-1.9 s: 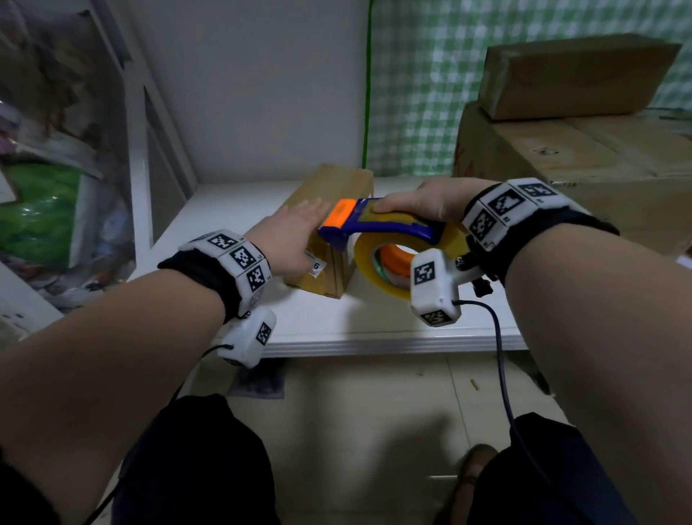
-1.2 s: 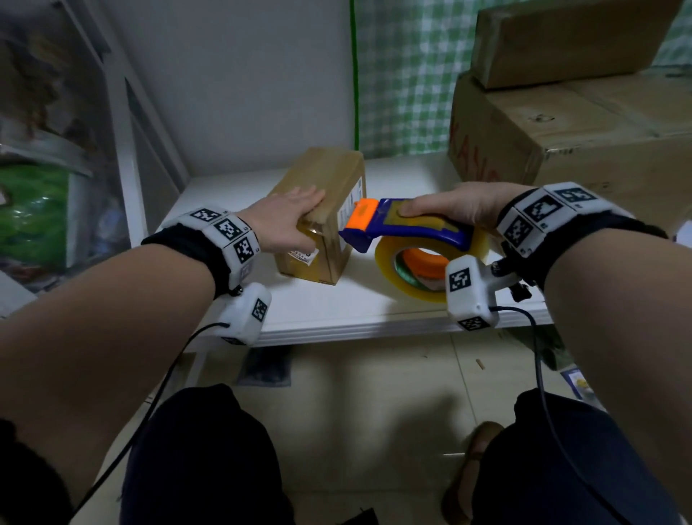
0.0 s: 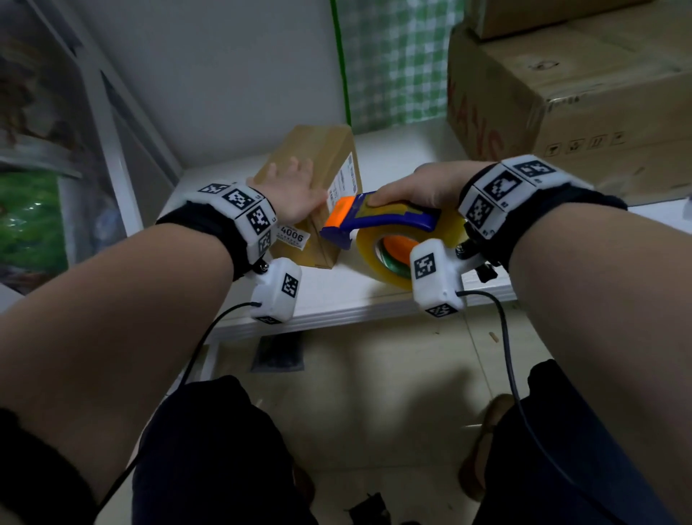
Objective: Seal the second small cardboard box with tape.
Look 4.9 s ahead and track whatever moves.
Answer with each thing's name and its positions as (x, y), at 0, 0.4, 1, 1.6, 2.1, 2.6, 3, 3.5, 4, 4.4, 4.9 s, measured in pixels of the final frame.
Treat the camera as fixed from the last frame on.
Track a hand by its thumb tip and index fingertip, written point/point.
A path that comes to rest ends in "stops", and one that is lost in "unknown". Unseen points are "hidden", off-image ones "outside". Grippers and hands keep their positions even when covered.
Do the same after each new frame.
small cardboard box with white labels: (311, 193) (309, 191) (311, 192) (310, 192) (303, 194) (301, 202) (304, 205) (305, 205) (304, 207) (303, 208) (294, 208)
blue and orange tape dispenser with tape roll: (391, 236) (378, 229) (394, 235) (393, 232) (379, 240) stops
left hand: (326, 191)/(307, 159) (324, 195)/(308, 160) (325, 195)/(308, 158) (321, 202)/(308, 160) (297, 235)/(295, 166) (304, 212)/(303, 193) (274, 238)/(293, 183) (298, 240)/(297, 179) (300, 217)/(304, 174) (296, 214)/(306, 172) (274, 212)/(297, 185)
right hand: (363, 199)/(391, 215) (348, 197)/(364, 217) (373, 198)/(392, 214) (369, 225)/(410, 235) (353, 199)/(358, 174) (319, 243)/(322, 172) (305, 217)/(323, 193) (294, 206)/(328, 192) (291, 205)/(324, 190) (290, 206)/(324, 191) (310, 208)/(319, 185)

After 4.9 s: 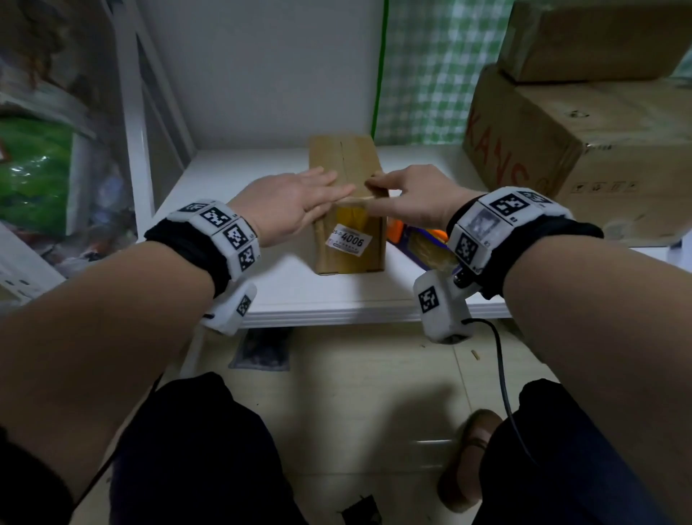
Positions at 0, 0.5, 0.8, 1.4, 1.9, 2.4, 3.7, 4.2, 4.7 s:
left hand: (330, 203)/(352, 182) (355, 205)/(347, 194) (361, 200)/(345, 192) (369, 199)/(348, 195) (366, 208)/(350, 195) (338, 202)/(344, 181) (367, 211)/(341, 194) (379, 201)/(340, 194) (377, 214)/(344, 193)
right hand: (368, 205)/(371, 185) (387, 218)/(364, 179) (378, 231)/(356, 179) (370, 222)/(355, 176) (361, 208)/(353, 172) (355, 187)/(351, 182) (369, 166)/(351, 184) (370, 165)/(352, 183) (367, 171)/(354, 184)

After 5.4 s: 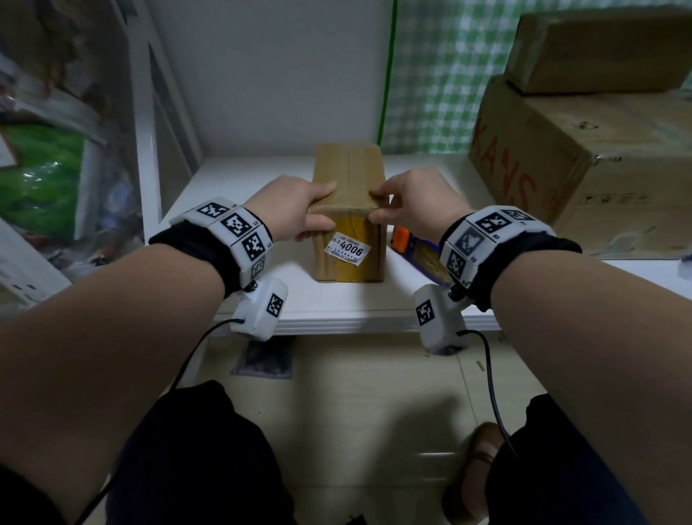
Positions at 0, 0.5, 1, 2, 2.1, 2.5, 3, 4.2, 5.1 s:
small cardboard box with white labels: (349, 211) (348, 212) (344, 209) (359, 209) (361, 213) (348, 210) (349, 209) (351, 219) (373, 218)
blue and orange tape dispenser with tape roll: (422, 254) (422, 254) (422, 254) (444, 240) (456, 230) (481, 216) (486, 208) (482, 200) (452, 150)
left hand: (336, 222)/(334, 190) (330, 236)/(334, 183) (314, 230)/(326, 176) (377, 210)/(354, 207) (363, 229)/(349, 212) (320, 190)/(348, 179) (377, 205)/(405, 177) (375, 225)/(372, 204) (340, 118)/(352, 142)
right hand: (369, 216)/(372, 191) (372, 221)/(371, 196) (389, 235)/(370, 185) (439, 251)/(465, 254) (439, 226)/(472, 240) (470, 190)/(496, 217) (473, 179)/(499, 209) (477, 161)/(502, 192) (468, 80)/(478, 125)

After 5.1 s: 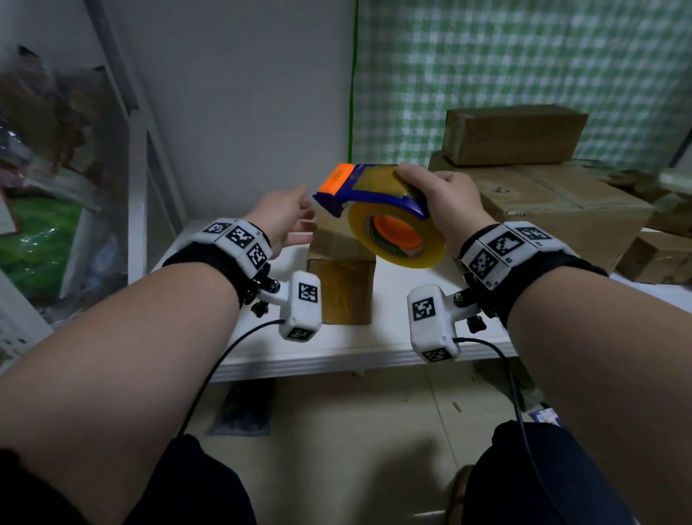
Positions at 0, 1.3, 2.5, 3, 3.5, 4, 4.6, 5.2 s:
blue and orange tape dispenser with tape roll: (386, 213) (402, 236) (383, 244) (381, 242) (381, 243) (379, 243) (388, 243) (398, 248)
left hand: (306, 190)/(316, 207) (293, 234)/(290, 238) (291, 261)/(289, 272) (302, 271)/(304, 280) (292, 248)/(303, 259) (302, 236)/(326, 267) (319, 252)/(335, 247) (323, 253)/(336, 242)
right hand: (394, 165)/(406, 195) (381, 184)/(394, 208) (360, 197)/(378, 201) (371, 198)/(378, 201) (367, 198)/(374, 198) (369, 202)/(377, 200) (384, 200)/(389, 203) (380, 206)/(405, 218)

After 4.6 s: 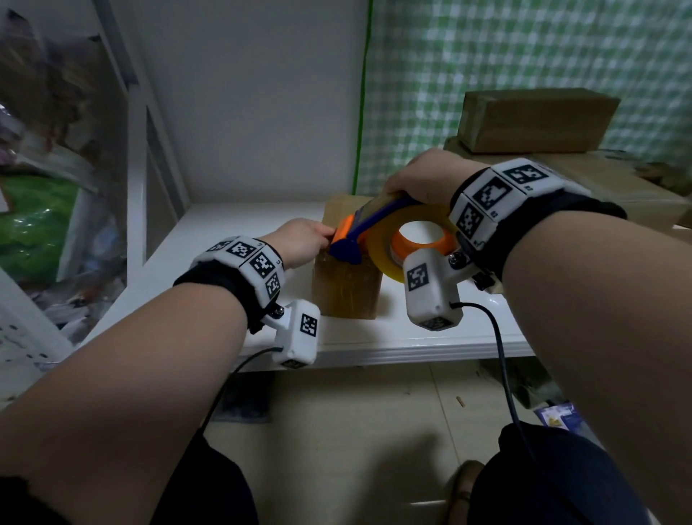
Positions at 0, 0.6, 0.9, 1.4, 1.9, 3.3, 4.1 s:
small cardboard box with white labels: (349, 259) (346, 259) (348, 256) (338, 252) (335, 250) (330, 246) (331, 245)
blue and orange tape dispenser with tape roll: (400, 235) (418, 240) (449, 246) (420, 254) (410, 264) (416, 289) (399, 295)
left hand: (326, 242)/(343, 237) (330, 244)/(344, 232) (328, 239)/(341, 229) (326, 228)/(327, 217) (324, 230)/(330, 217) (343, 236)/(329, 217) (342, 243)/(333, 215)
right hand: (398, 188)/(403, 191) (394, 194)/(421, 208) (417, 199)/(449, 217) (396, 209)/(419, 230) (395, 218)/(417, 245) (412, 249)/(420, 278) (391, 260)/(380, 267)

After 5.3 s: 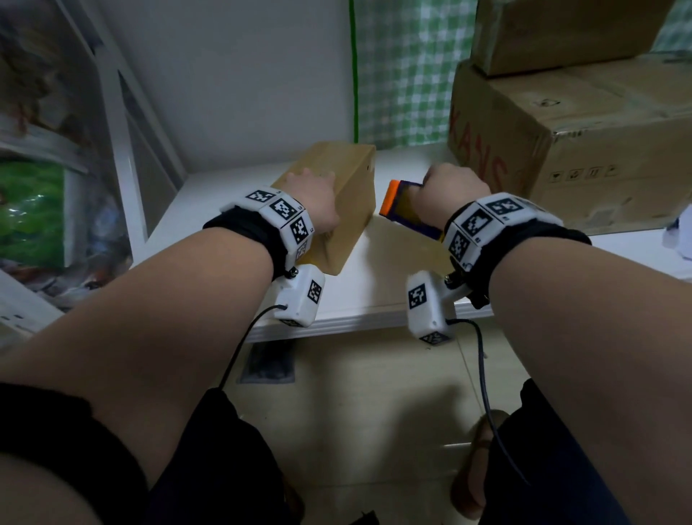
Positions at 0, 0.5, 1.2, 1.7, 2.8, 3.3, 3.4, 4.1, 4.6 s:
small cardboard box with white labels: (330, 203) (327, 204) (321, 214) (325, 215) (318, 217) stops
blue and orange tape dispenser with tape roll: (417, 214) (408, 249) (364, 268) stops
left hand: (332, 220)/(326, 189) (347, 214)/(332, 174) (290, 212)/(316, 193) (294, 222)/(319, 188) (297, 238)/(317, 191) (307, 237)/(319, 194) (311, 237)/(321, 196) (314, 233)/(320, 197) (313, 228)/(321, 201)
right hand: (428, 189)/(434, 196) (390, 234)/(417, 249) (379, 202)/(368, 191) (385, 206)/(363, 189) (311, 219)/(326, 202) (310, 211)/(331, 205) (309, 212)/(331, 206) (312, 214)/(328, 211) (333, 222)/(329, 198)

